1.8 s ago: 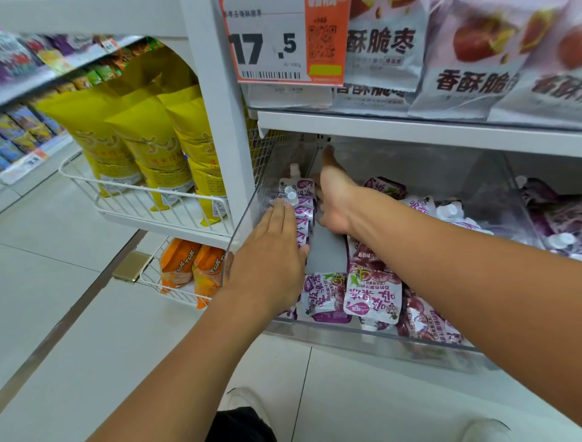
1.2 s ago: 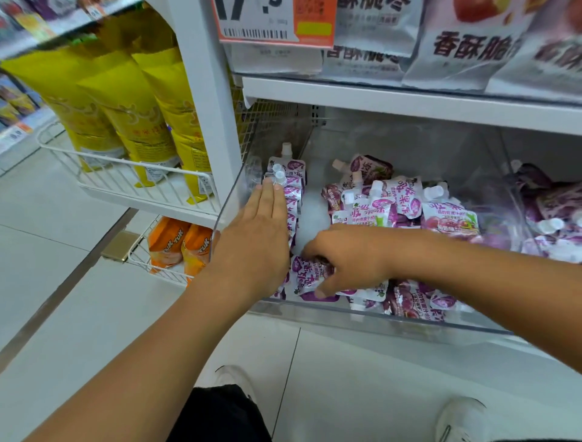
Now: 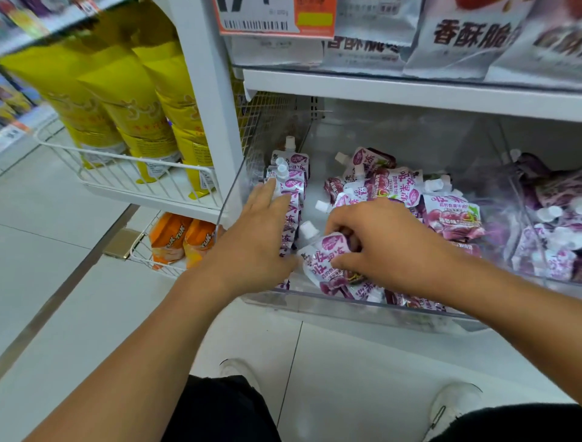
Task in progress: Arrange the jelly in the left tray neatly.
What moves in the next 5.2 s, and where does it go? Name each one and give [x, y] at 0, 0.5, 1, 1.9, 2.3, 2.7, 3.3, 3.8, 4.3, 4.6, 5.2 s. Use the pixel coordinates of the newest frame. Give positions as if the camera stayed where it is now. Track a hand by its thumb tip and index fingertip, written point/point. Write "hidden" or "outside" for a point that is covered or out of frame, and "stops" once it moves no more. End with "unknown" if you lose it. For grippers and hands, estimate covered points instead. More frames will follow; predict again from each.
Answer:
purple and white jelly pouch: [331, 276] [339, 286] [330, 286] [328, 284] [324, 284] [318, 287] stops
purple and white jelly pouch: hidden hidden hidden hidden [378, 207] [332, 231] [317, 261] [319, 269] stops
purple and white jelly pouch: hidden hidden hidden hidden hidden hidden [352, 239] [318, 241] [322, 247] stops
purple and white jelly pouch: hidden hidden hidden hidden hidden hidden hidden hidden [343, 222] [354, 226] [324, 229]
left hand: [305, 261]/[296, 192] [354, 294]/[344, 269] [318, 310]/[326, 279] [315, 273]/[324, 269] [326, 281]/[326, 270] [341, 224]/[310, 194] [306, 249]/[304, 252] [340, 229]/[324, 208] [331, 235]/[333, 235] [333, 241]/[337, 244] [317, 229]/[321, 208]
right hand: [330, 261]/[333, 246] [395, 272]/[352, 251] [375, 282]/[370, 268] [363, 250]/[362, 253] [364, 219]/[375, 196] [326, 234]/[340, 226] [357, 246]/[363, 245] [316, 228]/[330, 244] [355, 234]/[335, 206] [351, 219]/[353, 200] [330, 231]/[319, 209]

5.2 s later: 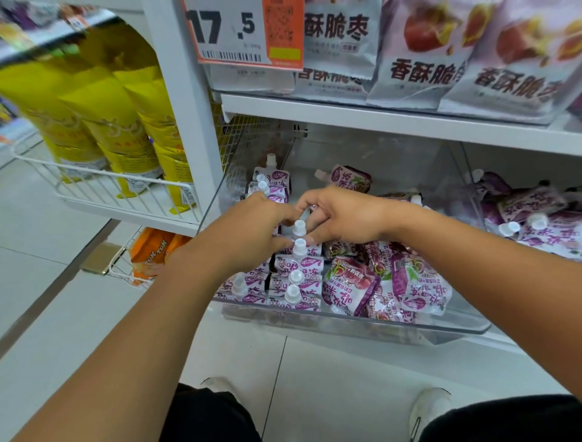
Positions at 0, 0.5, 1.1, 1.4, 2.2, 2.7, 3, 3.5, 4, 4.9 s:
purple and white jelly pouch: hidden [331, 235] [309, 223] [306, 230] [304, 232] [301, 233] [312, 232] stops
purple and white jelly pouch: hidden hidden hidden hidden hidden hidden [338, 214] [337, 218] [305, 212] [307, 214]
left hand: [295, 243]/[299, 223] [291, 234]/[286, 241] [291, 200]/[296, 198] [302, 200]/[288, 221] [315, 251]/[302, 230] [308, 223]/[309, 221] [310, 223]/[311, 225] [304, 218]/[304, 224] [312, 212]/[296, 212] [304, 178]/[290, 163]
right hand: [308, 246]/[297, 224] [344, 247]/[333, 229] [308, 220]/[297, 214] [302, 204]/[296, 209] [307, 219]/[292, 227] [299, 231]/[306, 237] [337, 228]/[320, 190] [347, 215]/[332, 190] [305, 216]/[299, 213] [307, 194]/[316, 188]

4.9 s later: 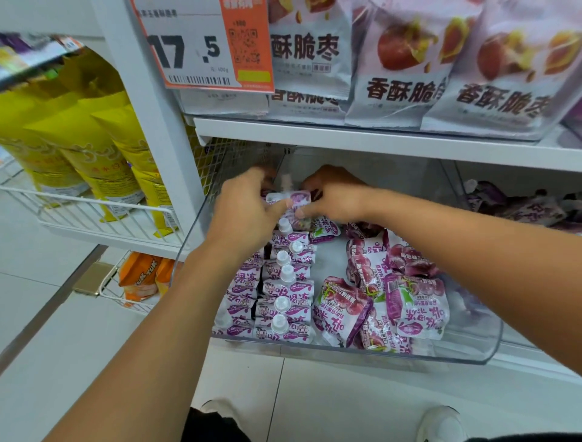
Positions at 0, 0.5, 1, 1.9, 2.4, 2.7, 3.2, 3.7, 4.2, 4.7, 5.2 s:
purple and white jelly pouch: [289, 202] [298, 214] [297, 223] stops
purple and white jelly pouch: [323, 228] [320, 226] [306, 190] [307, 214] [307, 214] [309, 214] [298, 207] stops
purple and white jelly pouch: [341, 312] [341, 312] [341, 312] [341, 312] [342, 234] [320, 178] [305, 185] [298, 192] [295, 196] stops
left hand: [289, 197]/[275, 182] [280, 196]/[285, 199] [270, 210]/[284, 213] [298, 206]/[293, 209] [298, 213]/[296, 206] [317, 216]/[292, 212] [283, 187]/[281, 188] [265, 199]/[267, 208] [273, 214]/[270, 197] [278, 206]/[278, 193] [279, 202]/[280, 192]
right hand: [294, 213]/[304, 206] [325, 248]/[323, 220] [313, 186]/[306, 171] [320, 248]/[327, 232] [347, 250]/[343, 230] [321, 186]/[325, 173] [309, 190]/[319, 185] [320, 192]/[320, 202] [296, 174]/[276, 197] [322, 181]/[288, 217] [305, 220]/[261, 277]

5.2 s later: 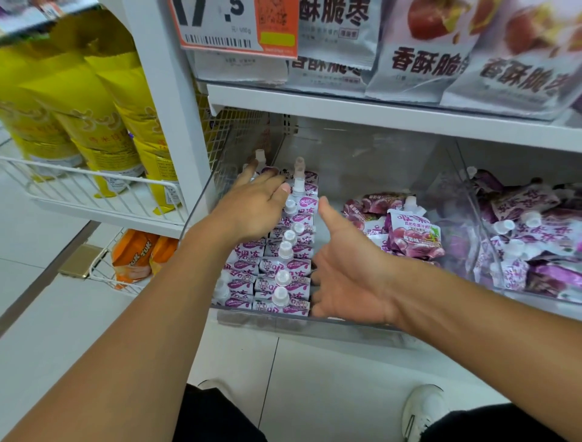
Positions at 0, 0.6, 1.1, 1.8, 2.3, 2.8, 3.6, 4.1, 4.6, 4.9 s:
purple and white jelly pouch: [415, 286] [411, 286] [396, 267] [372, 238] [322, 219] [339, 245] [351, 311] [346, 310] stops
purple and white jelly pouch: hidden hidden hidden hidden hidden [387, 278] [381, 270] [357, 286] [337, 290] [342, 289]
purple and white jelly pouch: hidden hidden hidden hidden hidden [357, 253] [357, 253] [335, 260] [332, 267] [340, 272]
left hand: [285, 181]/[284, 172] [348, 285]/[341, 276] [351, 276]/[341, 274] [384, 242]/[364, 233] [315, 194]/[307, 201] [339, 226]/[329, 233] [344, 313]/[342, 313] [349, 267]/[333, 246] [346, 250]/[342, 247] [344, 256]/[336, 259]
right hand: [317, 197]/[271, 252] [390, 302]/[368, 243] [398, 257]/[391, 262] [385, 224]/[375, 224] [364, 322]/[330, 245] [380, 248]/[393, 229] [374, 265]/[394, 260] [362, 286]/[355, 279] [348, 297]/[335, 279] [406, 277]/[382, 261]

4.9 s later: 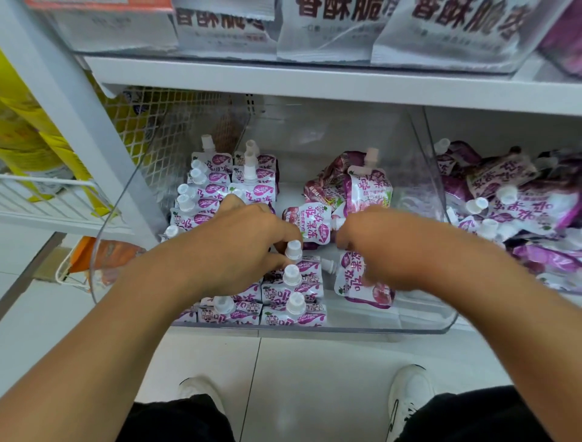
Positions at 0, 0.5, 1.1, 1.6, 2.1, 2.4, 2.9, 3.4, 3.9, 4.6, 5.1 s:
purple and white jelly pouch: [362, 279] [370, 282] [301, 240] [295, 242] stops
purple and white jelly pouch: [309, 222] [309, 222] [307, 219] [305, 216] [307, 214] [297, 222] stops
purple and white jelly pouch: [368, 190] [368, 190] [368, 190] hidden hidden hidden [359, 204] [308, 198] [297, 200] [293, 202] [300, 205]
purple and white jelly pouch: hidden hidden hidden hidden hidden hidden hidden hidden hidden [320, 169] [294, 178]
left hand: [296, 251]/[287, 255] [297, 259]/[295, 260] [294, 240]/[300, 221] [274, 227]/[262, 239] [286, 230]/[277, 238] [289, 220]/[290, 209] [278, 203]/[271, 215] [281, 210]/[266, 222] [282, 201]/[290, 187] [261, 193]/[268, 202] [270, 191]/[275, 175]
right hand: [367, 269]/[342, 253] [346, 269]/[363, 257] [303, 234]/[304, 226] [340, 240]/[308, 208] [303, 215]/[319, 206] [312, 222]/[307, 215] [373, 166]/[350, 178] [304, 196]/[292, 167] [316, 209]/[297, 193] [319, 190]/[327, 184] [300, 182]/[300, 173]

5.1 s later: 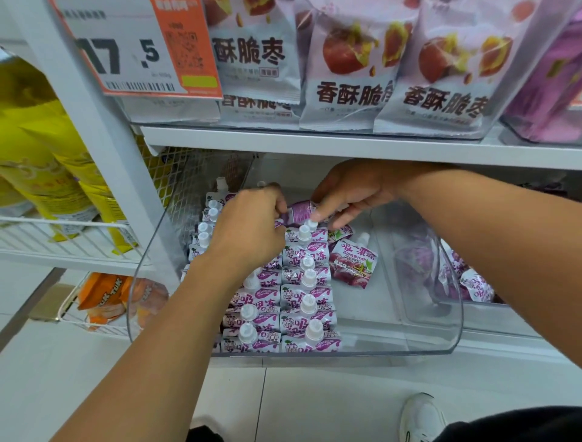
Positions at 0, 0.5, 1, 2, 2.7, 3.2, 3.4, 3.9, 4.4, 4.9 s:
purple and white jelly pouch: [301, 214] [306, 222] stops
purple and white jelly pouch: [340, 233] [340, 233] [342, 232] [309, 207] [306, 213] stops
purple and white jelly pouch: [353, 262] [353, 262] [353, 262] [353, 262] [365, 275] [313, 196] [317, 204] [302, 203] stops
left hand: [281, 227]/[286, 213] [280, 224]/[298, 202] [282, 220]/[300, 206] [293, 217]/[294, 199] [285, 213]/[297, 201] [285, 214]/[297, 206] [283, 215]/[295, 206] [277, 205]/[284, 204] [265, 225]/[261, 186] [264, 228]/[256, 190]
right hand: [308, 218]/[306, 209] [306, 216]/[317, 225] [350, 248]/[349, 221] [311, 210]/[301, 206] [358, 291]/[367, 263] [324, 187]/[317, 180] [322, 198]/[321, 196] [308, 201]/[301, 207] [320, 166]/[292, 198] [319, 197]/[284, 251]

